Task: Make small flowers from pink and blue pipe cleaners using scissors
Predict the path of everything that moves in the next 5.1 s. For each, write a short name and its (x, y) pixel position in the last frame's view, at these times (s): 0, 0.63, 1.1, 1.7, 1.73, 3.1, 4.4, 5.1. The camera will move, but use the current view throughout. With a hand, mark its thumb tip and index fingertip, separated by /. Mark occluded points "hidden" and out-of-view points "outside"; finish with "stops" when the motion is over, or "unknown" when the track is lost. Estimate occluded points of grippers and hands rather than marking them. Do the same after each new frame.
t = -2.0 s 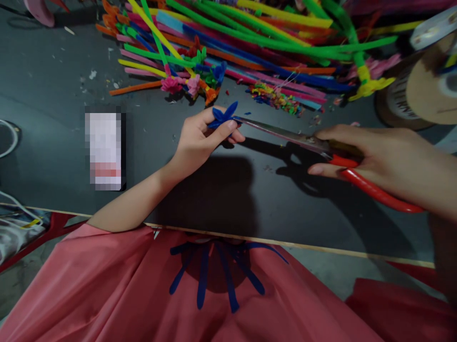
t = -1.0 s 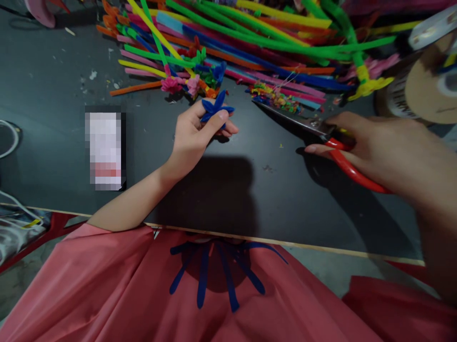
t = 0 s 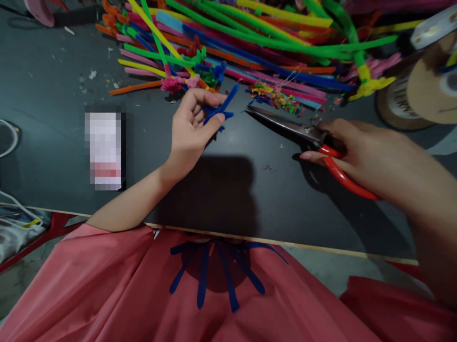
blue pipe cleaner flower: (221, 110) (216, 108) (216, 111) (219, 115) (219, 115) (218, 113) (216, 103) (230, 111)
scissors with red and yellow handles: (319, 141) (332, 139) (324, 152) (320, 154) (320, 154) (331, 144) (307, 143) (315, 136)
left hand: (224, 115)/(218, 104) (228, 109)/(221, 110) (230, 114)/(226, 119) (234, 120)/(227, 126) (234, 121)/(227, 126) (229, 118)/(226, 123) (231, 112)/(225, 97) (229, 114)/(227, 115)
right hand: (301, 157)/(316, 134) (307, 158)/(316, 127) (302, 174)/(306, 145) (299, 175)/(302, 150) (299, 175)/(302, 150) (308, 162)/(308, 137) (297, 159)/(303, 131) (249, 94)/(245, 113)

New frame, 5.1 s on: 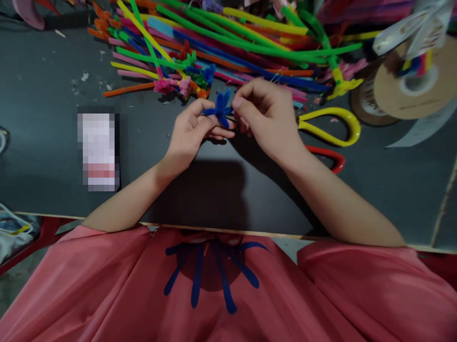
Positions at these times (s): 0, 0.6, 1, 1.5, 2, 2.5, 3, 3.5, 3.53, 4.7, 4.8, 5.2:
blue pipe cleaner flower: (221, 110) (224, 115) (225, 117) (223, 111) (223, 105) (223, 113) (228, 111) (232, 112) (232, 113) (219, 127) (218, 126) (222, 129)
left hand: (220, 113)/(218, 114) (224, 114)/(218, 122) (227, 121)/(218, 124) (220, 114)/(221, 107) (212, 117)/(220, 90) (223, 120)/(219, 115) (225, 119)/(218, 125) (227, 120)/(221, 131) (227, 121)/(222, 131) (214, 118)/(204, 137) (215, 118)/(204, 136) (218, 118)/(212, 132)
right hand: (236, 94)/(235, 112) (238, 97)/(237, 120) (230, 99)/(241, 120) (248, 98)/(242, 116) (238, 108)/(235, 120) (237, 109)/(233, 120) (226, 121)/(227, 125) (231, 114)/(239, 131) (231, 114)/(239, 130) (214, 134)/(231, 142) (215, 133)/(228, 142) (233, 118)/(229, 124)

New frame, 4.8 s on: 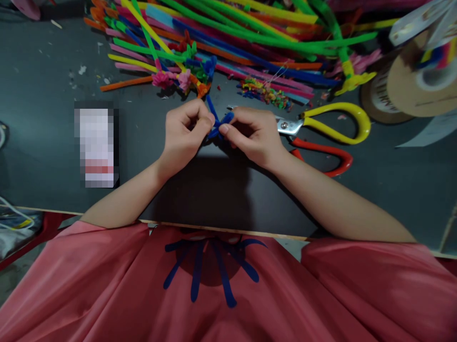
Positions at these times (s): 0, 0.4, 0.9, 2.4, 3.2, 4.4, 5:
blue pipe cleaner flower: (218, 123) (222, 125) (227, 118) (225, 116) (218, 111) (208, 112) (210, 115)
scissors with red and yellow handles: (299, 129) (299, 129) (299, 129) (299, 129) (299, 129) (314, 137) (304, 144)
left hand: (214, 114)/(203, 133) (218, 114)/(211, 129) (230, 122)/(229, 116) (225, 117)/(223, 117) (227, 115)/(224, 103) (227, 115)/(221, 112) (228, 117)/(222, 118)
right hand: (214, 130)/(228, 139) (232, 114)/(229, 120) (237, 108)/(233, 117) (237, 107)/(235, 116) (238, 99)/(238, 110) (298, 152)/(304, 130) (287, 167)/(291, 136)

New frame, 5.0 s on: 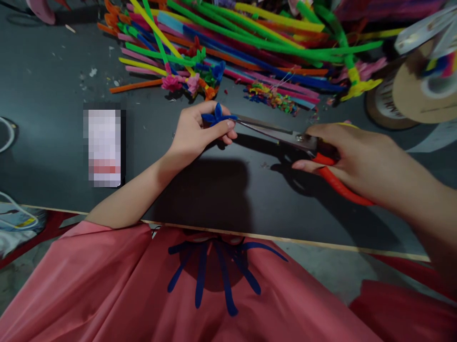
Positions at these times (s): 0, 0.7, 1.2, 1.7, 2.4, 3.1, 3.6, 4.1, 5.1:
blue pipe cleaner flower: (218, 117) (220, 118) (218, 108) (218, 116) (218, 118) (217, 109) (223, 106) (218, 102) (211, 103)
scissors with red and yellow handles: (313, 147) (313, 148) (324, 132) (322, 150) (321, 152) (326, 132) (316, 133) (291, 112) (286, 117)
left hand: (237, 120)/(230, 120) (239, 122)/(231, 122) (232, 112)/(223, 106) (233, 123)/(228, 103) (233, 126)/(232, 107) (224, 111)/(229, 104) (228, 113)/(224, 107) (224, 112)/(208, 81) (220, 105)/(223, 103)
right hand: (294, 170)/(297, 140) (297, 167)/(299, 139) (305, 151)/(318, 124) (300, 172)/(299, 146) (299, 173)/(298, 149) (305, 156)/(322, 126) (301, 155)/(313, 124) (267, 135)/(284, 101) (265, 136)/(280, 104)

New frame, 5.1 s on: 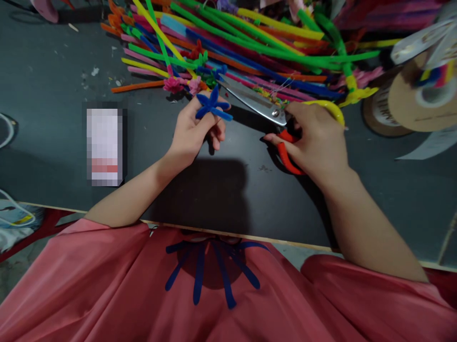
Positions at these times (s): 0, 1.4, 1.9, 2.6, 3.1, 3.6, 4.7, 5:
blue pipe cleaner flower: (212, 105) (216, 113) (217, 114) (218, 113) (219, 115) (217, 111) (216, 113) (220, 107)
scissors with red and yellow handles: (285, 122) (303, 155) (304, 155) (320, 151) (309, 154) (320, 147) (310, 148) (313, 145)
left hand: (221, 108)/(224, 107) (229, 115)/(225, 121) (232, 116)/(227, 123) (230, 118)/(229, 123) (233, 120)/(229, 126) (231, 116)/(229, 122) stops
right hand: (264, 140)/(279, 108) (284, 174)/(290, 153) (286, 170)/(294, 153) (300, 169)/(310, 140) (291, 174)/(296, 147) (295, 166)/(306, 139) (287, 167)/(305, 139) (290, 166)/(308, 138)

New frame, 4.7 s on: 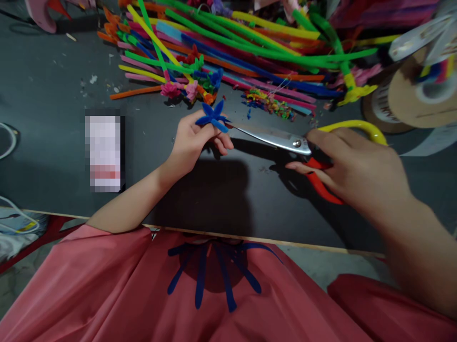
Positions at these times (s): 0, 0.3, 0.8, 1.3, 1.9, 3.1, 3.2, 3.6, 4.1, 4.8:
blue pipe cleaner flower: (214, 117) (218, 111) (233, 110) (226, 123) (220, 110) (217, 106) (222, 111) (234, 125) (229, 129) (234, 127)
left hand: (224, 120)/(228, 125) (226, 120)/(230, 128) (223, 111)/(225, 124) (231, 138)/(236, 105) (221, 118)/(215, 111) (217, 118)/(209, 92) (221, 121)/(213, 95) (237, 138)/(229, 111) (225, 119)/(214, 136) (226, 125)/(221, 137)
right hand: (287, 169)/(304, 139) (290, 167)/(307, 138) (292, 171)/(305, 142) (293, 174)/(302, 147) (294, 171)/(301, 143) (305, 162)/(305, 133) (313, 161)/(311, 135) (234, 129)/(235, 135) (230, 123)/(236, 134) (238, 123)/(234, 118)

